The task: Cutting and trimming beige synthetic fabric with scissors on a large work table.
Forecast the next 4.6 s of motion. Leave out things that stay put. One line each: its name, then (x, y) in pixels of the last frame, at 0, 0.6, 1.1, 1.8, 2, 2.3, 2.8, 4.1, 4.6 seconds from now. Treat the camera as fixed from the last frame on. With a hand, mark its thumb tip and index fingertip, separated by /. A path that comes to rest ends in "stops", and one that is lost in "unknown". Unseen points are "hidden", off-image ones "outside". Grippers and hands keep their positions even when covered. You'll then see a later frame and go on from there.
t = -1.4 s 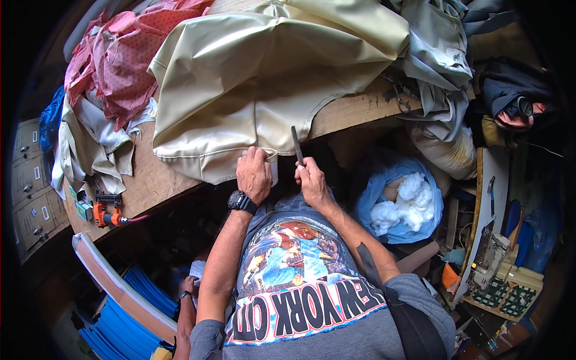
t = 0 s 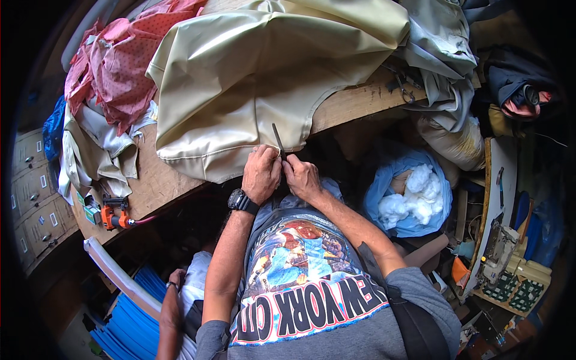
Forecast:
slim dark metal cutting blade: (281, 148) (297, 182) (310, 111) (290, 139) (288, 138) (287, 137) (285, 142) (305, 121) (311, 141)
left hand: (279, 160)/(276, 157) (269, 155)/(265, 153) (288, 148)/(283, 149) (282, 151)/(282, 148) (282, 152)/(282, 148) (281, 151)/(281, 147) (278, 155)/(277, 151) (287, 145)/(279, 148) (281, 152)/(279, 151)
right hand: (284, 163)/(289, 165) (286, 152)/(288, 158) (306, 122)/(311, 128) (293, 154)/(298, 156) (292, 155)/(297, 156) (292, 155)/(296, 156) (290, 159)/(294, 160) (296, 136)/(299, 145) (314, 157)/(315, 156)

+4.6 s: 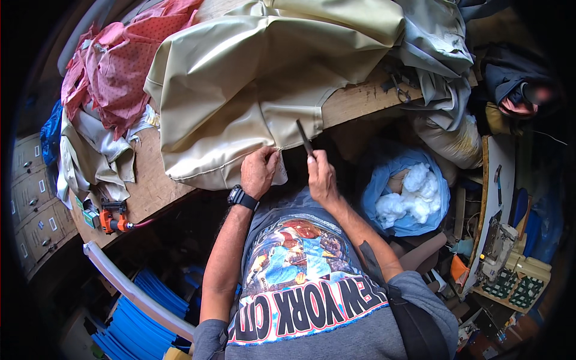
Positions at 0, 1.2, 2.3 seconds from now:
slim dark metal cutting blade: (306, 142) (284, 163) (293, 142)
right hand: (310, 158)/(311, 157) (289, 175)/(293, 176) (296, 155)/(297, 159)

